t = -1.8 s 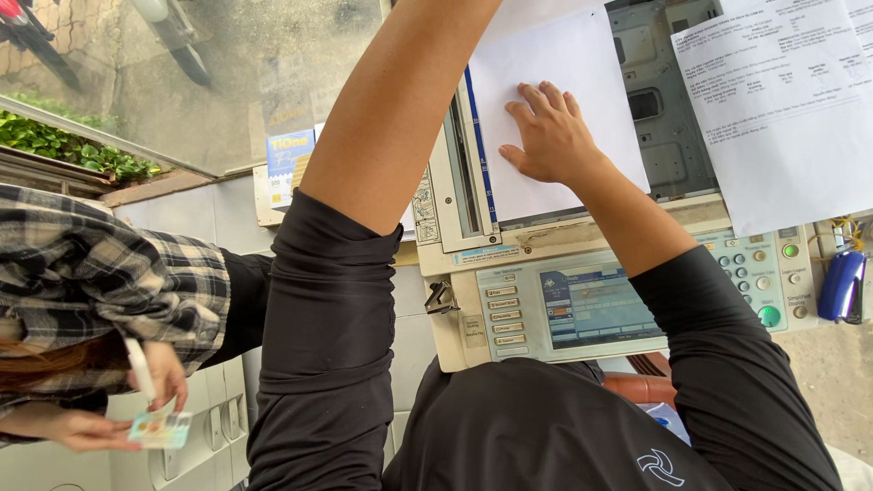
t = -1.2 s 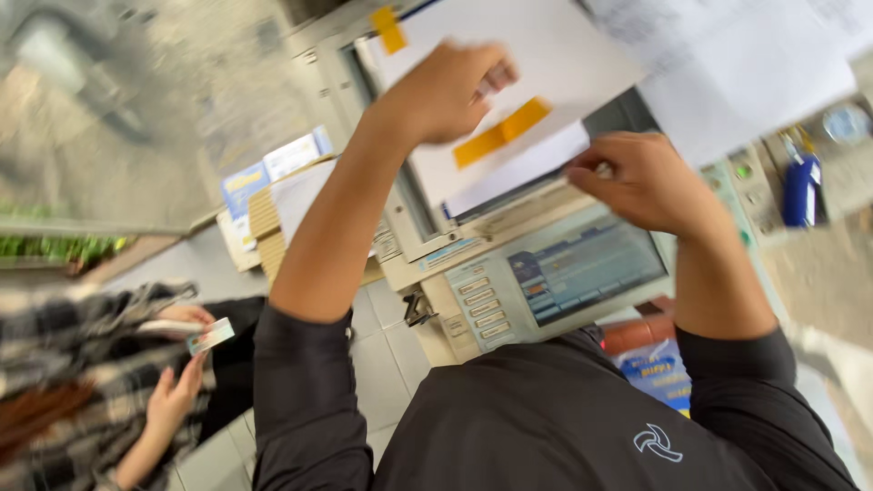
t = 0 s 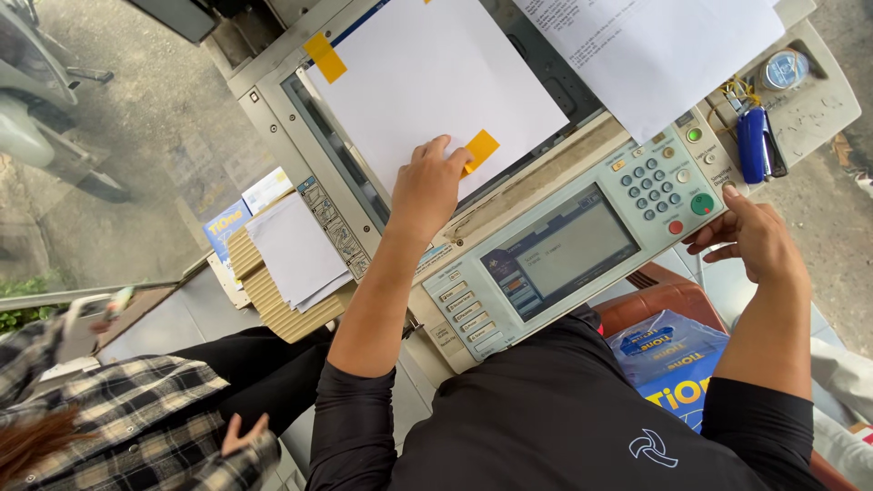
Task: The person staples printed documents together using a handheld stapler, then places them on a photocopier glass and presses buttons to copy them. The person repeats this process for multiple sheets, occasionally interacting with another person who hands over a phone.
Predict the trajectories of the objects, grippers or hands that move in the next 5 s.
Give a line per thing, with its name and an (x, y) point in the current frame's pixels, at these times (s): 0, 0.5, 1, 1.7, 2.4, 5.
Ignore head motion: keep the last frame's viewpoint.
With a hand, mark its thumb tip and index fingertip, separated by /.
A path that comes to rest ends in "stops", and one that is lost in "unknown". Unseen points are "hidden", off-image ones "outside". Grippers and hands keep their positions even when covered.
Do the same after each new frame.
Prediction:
white cover sheet with yellow tape tabs: (434, 93) (435, 90) (431, 93) (409, 65) (404, 51) hidden
white printed document: hidden hidden hidden (463, 150) (622, 25) (594, 58)
white printed sheet: (648, 55) (648, 55) (648, 55) (648, 55) hidden (426, 117)
left hand: (450, 174)/(464, 157) (455, 174)/(463, 160) (455, 166)/(458, 157) (424, 126)/(437, 125) (415, 123)/(429, 120) unknown
right hand: (729, 190)/(699, 222) (740, 184)/(707, 231) (685, 153)/(684, 188) (495, 115)/(502, 102) (749, 9)/outside (407, 194)/(394, 160)

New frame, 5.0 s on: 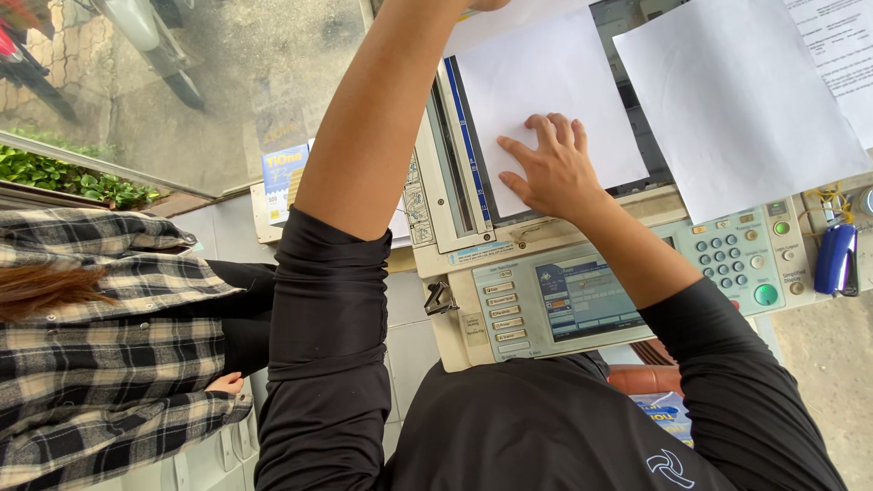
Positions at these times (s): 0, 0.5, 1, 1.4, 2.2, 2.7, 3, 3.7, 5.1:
white cover sheet with yellow tape tabs: hidden hidden (609, 14) (593, 79) (574, 85) (563, 85) (560, 88) (551, 64) (553, 78)
white printed sheet: (548, 112) (544, 106) (550, 109) hidden hidden hidden hidden (573, 145) hidden
right hand: (502, 176)/(502, 141) (496, 171)/(497, 134) (511, 175)/(515, 137) (780, 282)/(770, 310) (805, 286)/(763, 310) (808, 281)/(769, 312) (806, 276)/(787, 315) (652, 117)/(640, 111) unknown

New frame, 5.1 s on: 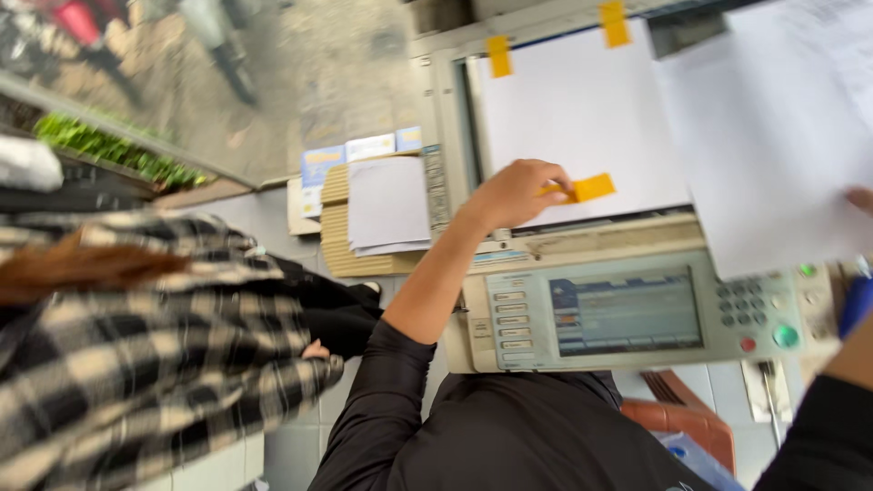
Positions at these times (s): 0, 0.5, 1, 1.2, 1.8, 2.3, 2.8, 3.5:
white cover sheet with yellow tape tabs: (580, 123) (522, 128) stops
white printed document: hidden hidden (605, 217) (562, 236) (533, 223) (539, 219) (550, 209) (533, 194)
blue stapler: (857, 306) (857, 306) (857, 306) (857, 306) (857, 306) (857, 306) (857, 306) (869, 280)
left hand: (564, 198)/(569, 190) (610, 152)/(570, 38) (539, 154)/(524, 84) (550, 188)/(565, 124) (517, 166)/(511, 141) (513, 165)/(511, 142) (515, 162)/(513, 137) (423, 143)/(409, 128)

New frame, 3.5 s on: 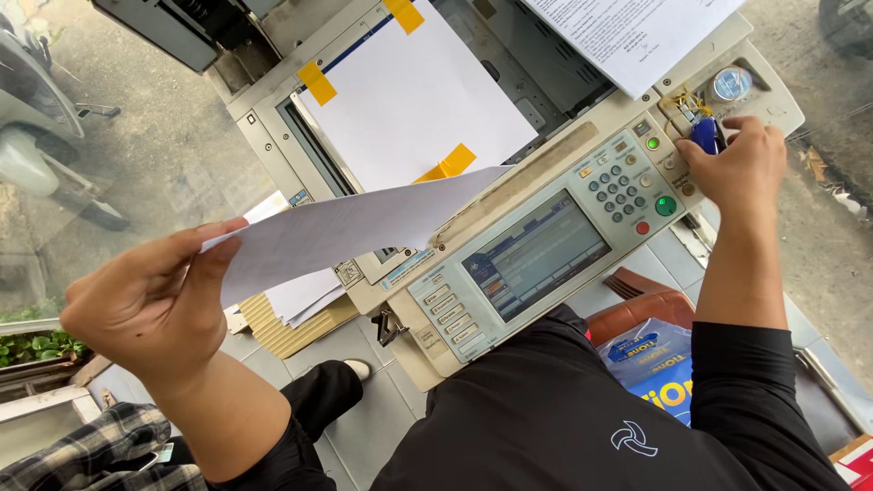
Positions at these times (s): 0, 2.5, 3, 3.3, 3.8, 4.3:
white printed document: hidden (258, 312) (284, 281) (302, 260) (325, 232) (325, 232)
blue stapler: (705, 136) (743, 174) (765, 156) (783, 141) (810, 119) hidden
left hand: (228, 224)/(209, 214) (214, 311)/(206, 313) unknown
right hand: (686, 144)/(730, 126) (726, 161)/(739, 178) (556, 205)/(567, 202) (536, 201)/(541, 189) (785, 137)/(808, 105) unknown

